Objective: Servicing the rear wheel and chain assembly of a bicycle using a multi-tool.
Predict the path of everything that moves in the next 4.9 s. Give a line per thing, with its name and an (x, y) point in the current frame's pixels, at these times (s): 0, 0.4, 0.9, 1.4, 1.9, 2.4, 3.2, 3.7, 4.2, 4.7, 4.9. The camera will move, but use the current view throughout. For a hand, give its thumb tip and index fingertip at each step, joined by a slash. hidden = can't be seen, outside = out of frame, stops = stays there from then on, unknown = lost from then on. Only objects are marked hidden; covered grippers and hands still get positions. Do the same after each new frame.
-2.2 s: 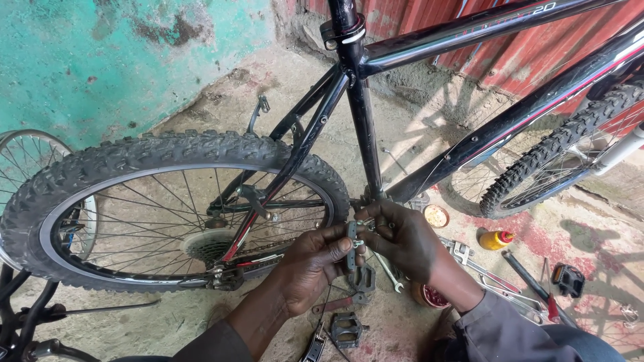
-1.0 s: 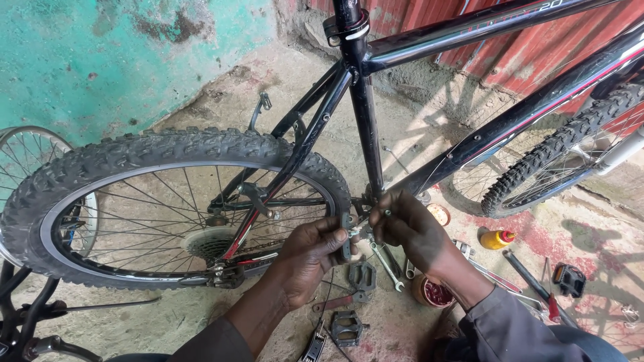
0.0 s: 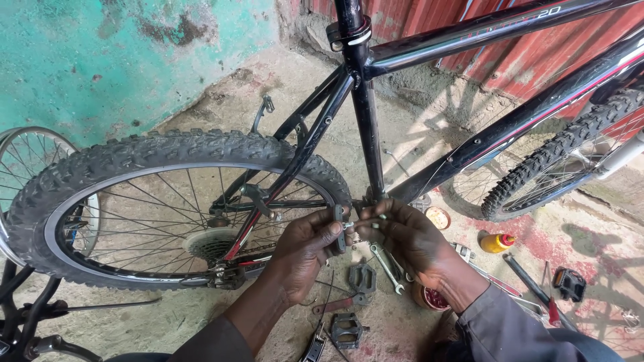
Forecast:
small metal nut: (382, 216) (371, 227) (369, 226) hidden hidden hidden hidden hidden hidden hidden hidden
left hand: (341, 230)/(345, 217) (343, 233)/(347, 221) (345, 233)/(349, 222) (344, 232)/(345, 221) (345, 233)/(349, 220) (351, 240)/(358, 223) (351, 239)/(358, 230) (349, 239)/(344, 225) (342, 238)/(344, 225) stops
right hand: (381, 223)/(375, 211) (378, 218)/(373, 216) (377, 221)/(366, 219) (373, 229)/(361, 214) (372, 226)/(361, 221) (364, 234)/(363, 232) (358, 247)/(357, 236) stops

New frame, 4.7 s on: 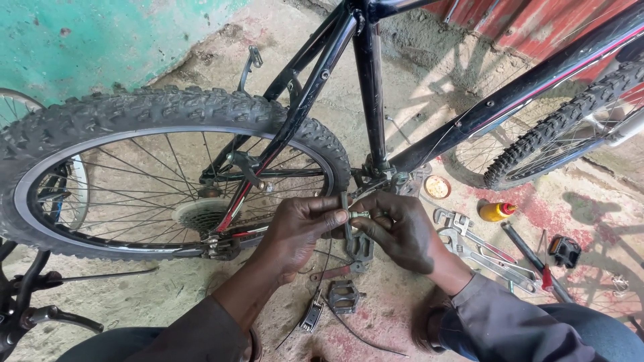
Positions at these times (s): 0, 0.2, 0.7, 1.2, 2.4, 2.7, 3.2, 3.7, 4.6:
grey brake pad with threaded post: (346, 214) (347, 215) (339, 214) (331, 201) (335, 193) (337, 193) (335, 198) (344, 197) (329, 274)
left hand: (342, 216)/(343, 201) (340, 217)/(342, 203) (345, 215)/(343, 202) (334, 212)/(336, 192) (340, 206)/(345, 190) (342, 206)/(345, 186) (342, 211)/(345, 193) (346, 211)/(351, 191) (336, 275)/(329, 250)
right hand: (352, 225)/(353, 216) (355, 222)/(356, 215) (349, 218)/(369, 232) (361, 264)/(360, 279) (352, 263)/(353, 270) (350, 261)/(353, 269) (359, 265)/(357, 275) (323, 279)/(322, 275) (347, 254)/(347, 258)

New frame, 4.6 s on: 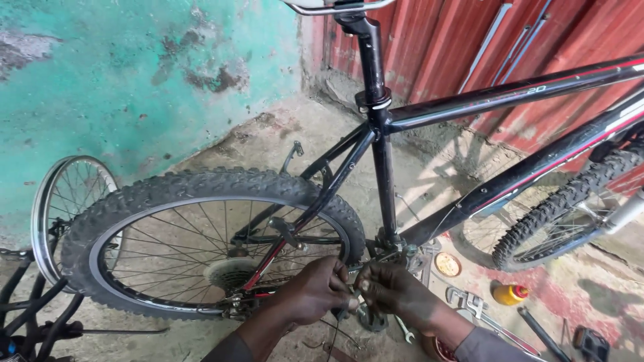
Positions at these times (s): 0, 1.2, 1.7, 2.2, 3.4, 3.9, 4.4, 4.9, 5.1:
grey brake pad with threaded post: (345, 305) (249, 226) (235, 223) (241, 209) (250, 188) (267, 189) (288, 197) hidden hidden
left hand: (351, 305)/(345, 284) (243, 227)/(253, 210) (233, 218)/(242, 202) (237, 203)/(242, 189) (247, 185)/(250, 174) (266, 190)/(268, 175) (284, 214)/(287, 194) (283, 210)/(301, 202) (286, 210)/(302, 204)
right hand: (360, 288)/(360, 292) (269, 258)/(278, 229) (259, 238)/(259, 240) (340, 341)/(344, 338) (296, 157)/(309, 150) (305, 171)/(305, 160) (351, 242)/(343, 251) (334, 250)/(328, 259) (329, 253)/(321, 260)

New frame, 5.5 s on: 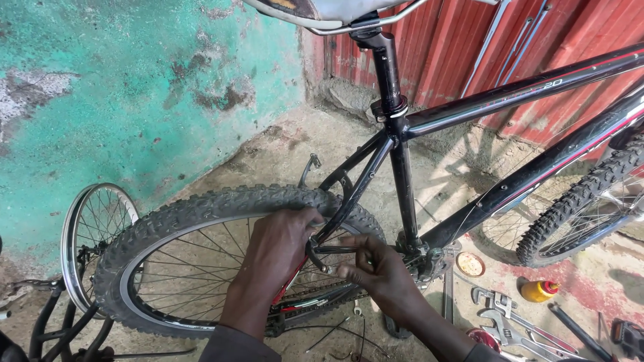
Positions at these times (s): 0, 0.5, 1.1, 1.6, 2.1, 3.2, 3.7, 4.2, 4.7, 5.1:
black V-brake arm: (316, 258) (322, 249) (323, 244) (320, 242) (318, 243) (316, 226) stops
left hand: (308, 233)/(317, 222) (309, 232)/(316, 223) (306, 227)/(314, 223) (308, 222)/(295, 220) (314, 222)/(308, 215) (307, 221)/(306, 224) (305, 221)/(305, 227) (306, 218)/(305, 226) (309, 219)/(306, 226) (298, 221)/(301, 229)
right hand: (340, 274)/(343, 247) (321, 259)/(339, 211) (323, 246)/(333, 212) (321, 244)/(334, 209) (322, 245)/(334, 212) (328, 212)/(338, 221) stops

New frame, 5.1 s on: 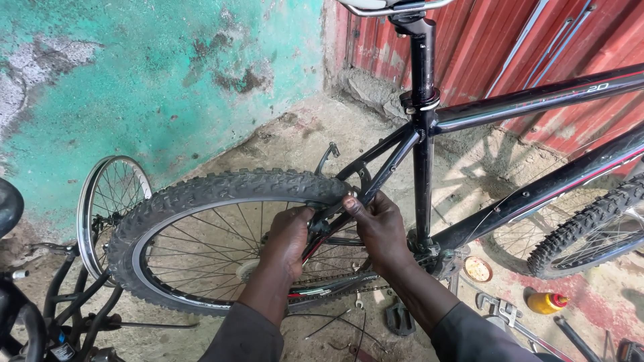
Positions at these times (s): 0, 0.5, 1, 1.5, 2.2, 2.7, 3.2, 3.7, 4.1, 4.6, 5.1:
left hand: (314, 208)/(316, 216) (314, 209)/(316, 214) (314, 208)/(314, 213) (317, 208)/(317, 211) (331, 221)/(319, 218) (313, 219)/(298, 231) (340, 207)/(317, 171) (335, 201)/(319, 175) (345, 200)/(320, 169) stops
right hand: (347, 197)/(355, 211) (347, 198)/(352, 208) (347, 199)/(351, 205) (348, 195)/(352, 205) (346, 195)/(351, 206) (342, 193)/(349, 206) (346, 190)/(351, 204) (376, 209)/(367, 223) (351, 270)/(347, 267) (347, 274)/(337, 267) (341, 276)/(339, 269)

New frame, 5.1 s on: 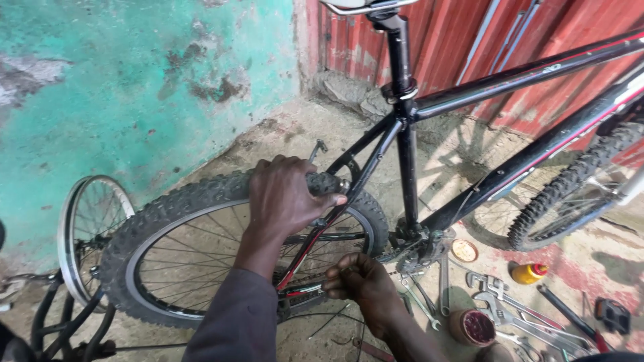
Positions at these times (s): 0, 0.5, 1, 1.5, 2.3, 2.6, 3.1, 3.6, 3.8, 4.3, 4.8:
small metal nut: hidden hidden hidden hidden hidden hidden hidden hidden hidden (335, 225) (327, 215)
right hand: (343, 271)/(340, 265) (341, 274)/(334, 271) (345, 239)/(341, 238) (344, 244)/(344, 237) (330, 220)/(328, 220) (329, 218)/(328, 221) (325, 216)/(332, 216) (351, 269)/(349, 262) (347, 258)/(335, 256) (335, 234)/(336, 224) (328, 221)/(334, 216)

